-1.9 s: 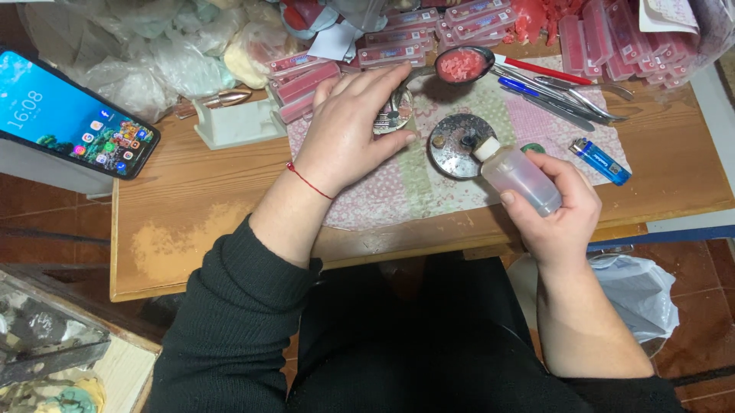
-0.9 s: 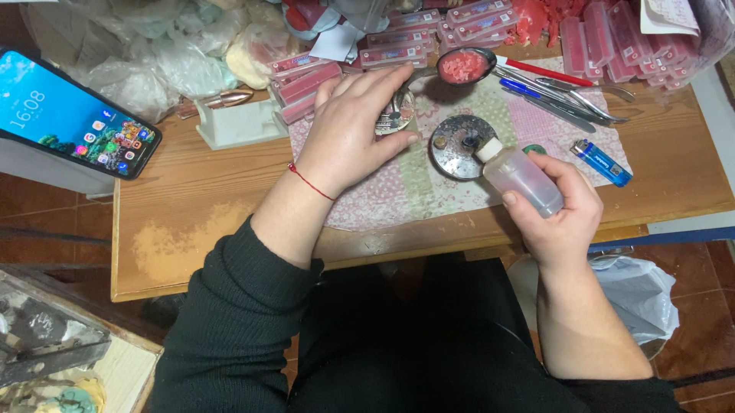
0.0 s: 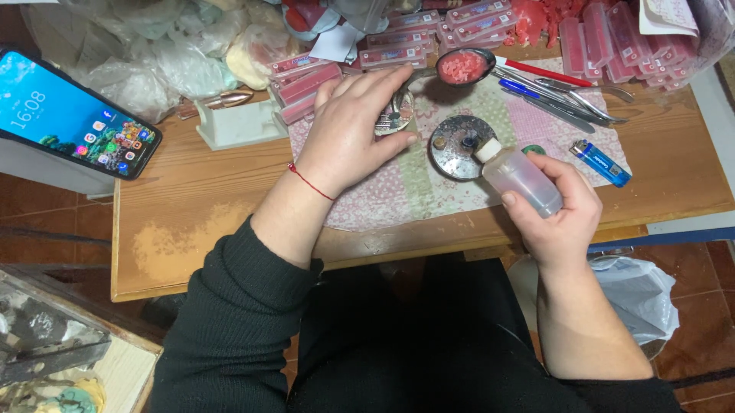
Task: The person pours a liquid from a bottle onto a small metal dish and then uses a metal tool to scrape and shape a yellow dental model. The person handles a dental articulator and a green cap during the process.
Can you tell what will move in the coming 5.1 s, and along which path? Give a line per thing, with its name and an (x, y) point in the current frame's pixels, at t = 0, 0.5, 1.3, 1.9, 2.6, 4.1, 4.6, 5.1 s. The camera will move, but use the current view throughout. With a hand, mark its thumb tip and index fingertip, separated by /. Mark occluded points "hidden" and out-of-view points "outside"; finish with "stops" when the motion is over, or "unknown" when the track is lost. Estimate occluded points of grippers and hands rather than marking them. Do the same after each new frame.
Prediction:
translucent plastic squeeze bottle: (520, 180) (519, 180) (521, 180) (520, 181) (550, 172) (723, 106) (723, 106) hidden
left hand: (413, 142)/(408, 67) (411, 142)/(408, 68) (413, 142)/(408, 67) (413, 142)/(408, 67) (413, 142)/(412, 68) (402, 135)/(400, 61) (381, 126)/(373, 49) (269, 140)/(262, 132)
right hand: (505, 193)/(530, 161) (505, 193)/(529, 161) (506, 194)/(531, 163) (506, 193)/(530, 165) (543, 190)/(565, 153) (672, 197)/(678, 179) (709, 199)/(715, 202) (587, 219)/(597, 213)

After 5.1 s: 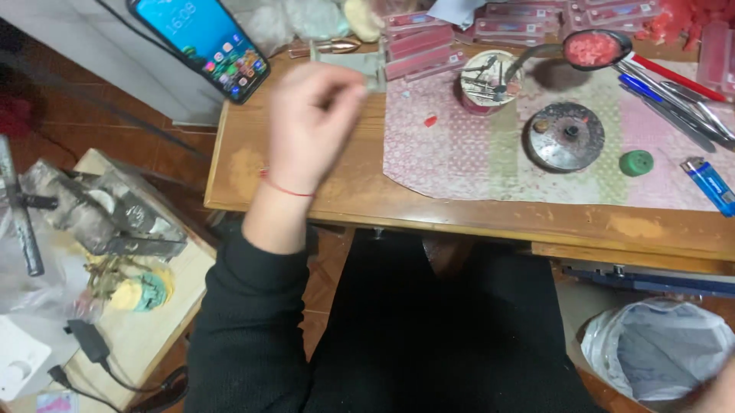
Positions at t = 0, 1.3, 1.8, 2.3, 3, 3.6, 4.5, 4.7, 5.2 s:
dental articulator with green and yellow casts: (136, 287) (136, 287) (136, 287) (136, 287) (136, 287) (136, 291) (196, 262) (272, 207) (330, 164)
left hand: (362, 91)/(357, 82) (396, 212)/(359, 150) (236, 276)/(236, 283) (216, 340)/(225, 345) (137, 412)/(178, 359) (171, 302)/(98, 295) (215, 303)/(151, 235) (285, 251)/(226, 179) (317, 185)/(298, 126)
right hand: (676, 249)/(689, 246) (559, 219)/(560, 219) (571, 195)/(569, 194) (494, 228)/(486, 217) (308, 324)/(278, 313) (273, 312)/(252, 306) (274, 277)/(243, 220) (317, 243)/(294, 189) (355, 198)/(340, 157)

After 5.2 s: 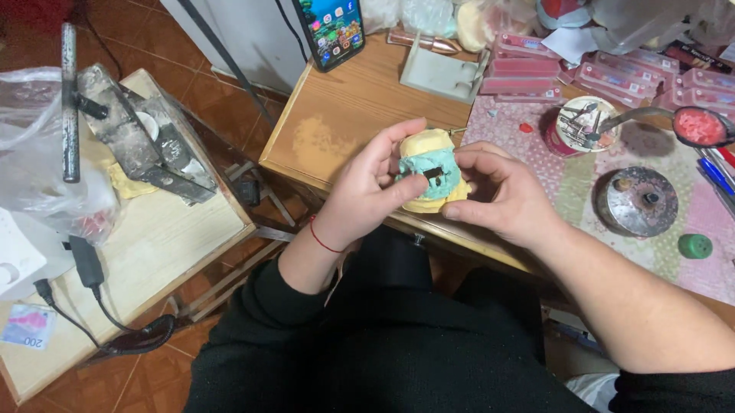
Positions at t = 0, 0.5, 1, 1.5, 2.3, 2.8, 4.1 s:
dental articulator with green and yellow casts: (431, 170) (438, 155) (424, 133) (428, 132) (419, 130) (422, 129) (429, 137)
left hand: (425, 189)/(420, 122) (438, 159)/(432, 107) (403, 70)/(415, 62) (430, 78)/(435, 55) (421, 73)/(423, 65) (424, 100)/(412, 75) (424, 124)/(421, 93)
right hand: (446, 213)/(441, 167) (450, 198)/(447, 159) (437, 211)/(442, 160) (436, 199)/(442, 151) (436, 201)/(439, 147) (434, 202)/(442, 150) (442, 201)/(445, 157)

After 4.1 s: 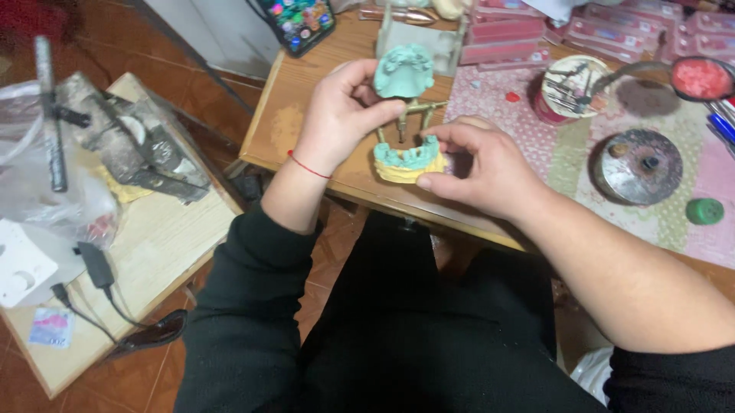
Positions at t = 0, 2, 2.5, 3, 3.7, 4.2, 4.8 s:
yellow dental model: (124, 189) (124, 189) (128, 181) (132, 172) (299, 215) (559, 259) (554, 271)
left hand: (399, 106)/(393, 75) (42, 243)/(14, 246) (130, 186)/(115, 168) (130, 183)/(109, 169) (293, 219)/(294, 199) (562, 262)/(568, 235) (560, 273)/(562, 251)

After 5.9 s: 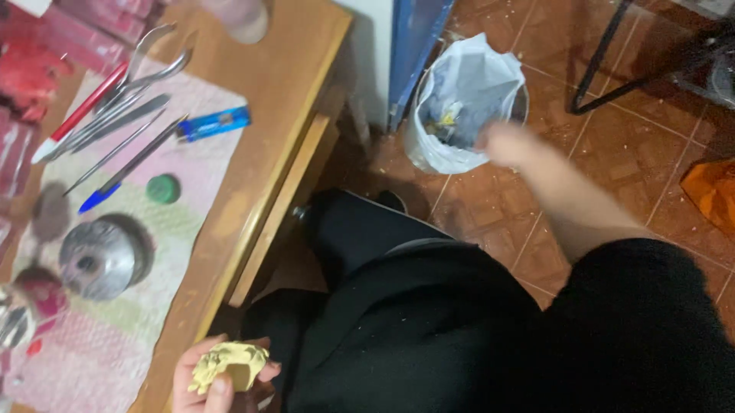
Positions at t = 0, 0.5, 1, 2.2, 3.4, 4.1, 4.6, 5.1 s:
yellow dental model: (230, 365) (280, 312) (414, 168) (438, 194) (424, 204) (417, 191) (427, 188) (430, 196)
metal scraping tool: hidden hidden (478, 157) (501, 206) (460, 209) (516, 148) (533, 133) (506, 187)
waste bin lined with a white bag: (467, 103) (478, 104) (462, 157) stops
left hand: (222, 375)/(218, 343) (275, 316)/(271, 292) (425, 188)/(414, 144) (441, 204)/(446, 182) (419, 209)/(426, 192) (430, 200)/(421, 175) (437, 198)/(433, 169) (444, 204)/(441, 179)
right hand: (485, 147)/(480, 148) (461, 177)/(456, 175) (468, 157)/(473, 150) (516, 201)/(529, 187) (466, 210)/(483, 198) (508, 162)/(523, 137) (511, 140)/(511, 84) (466, 193)/(457, 181)

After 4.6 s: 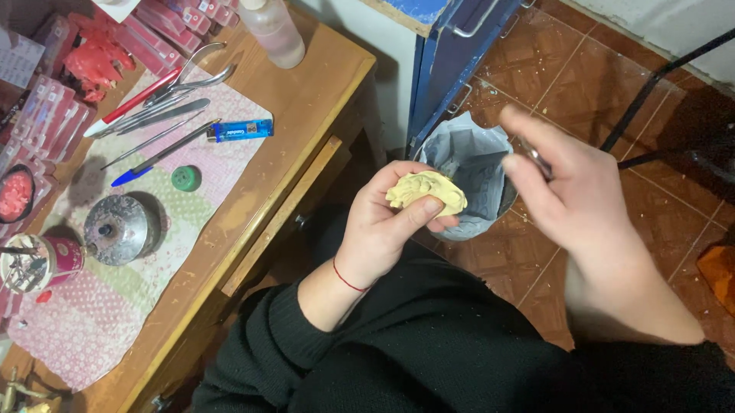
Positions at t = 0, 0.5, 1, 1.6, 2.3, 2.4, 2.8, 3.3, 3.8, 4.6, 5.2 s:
yellow dental model: (426, 192) (427, 200) (429, 208) (416, 193) (427, 210) (428, 209) (426, 202) (422, 198) (427, 193) (447, 203) (451, 184)
metal scraping tool: (533, 155) (496, 200) (493, 175) (486, 177) (501, 183) (500, 183) (493, 183) (492, 200) (496, 194) (508, 192) (516, 158)
left hand: (432, 201)/(434, 174) (438, 209)/(439, 184) (428, 217)/(439, 190) (424, 202)/(423, 178) (411, 213)/(424, 192) (415, 212)/(425, 192) (421, 209)/(420, 185) (429, 206)/(420, 173) (419, 208)/(413, 164) (447, 252)/(450, 168) (467, 239)/(453, 147)
right hand: (511, 158)/(519, 107) (460, 201)/(451, 187) (491, 174)/(506, 163) (481, 186)/(491, 169) (491, 189)/(503, 172) (494, 192)/(512, 172) (489, 191)/(503, 175) (459, 212)/(458, 180) (462, 214)/(462, 192) (480, 187)/(475, 170) (511, 168)/(507, 155)

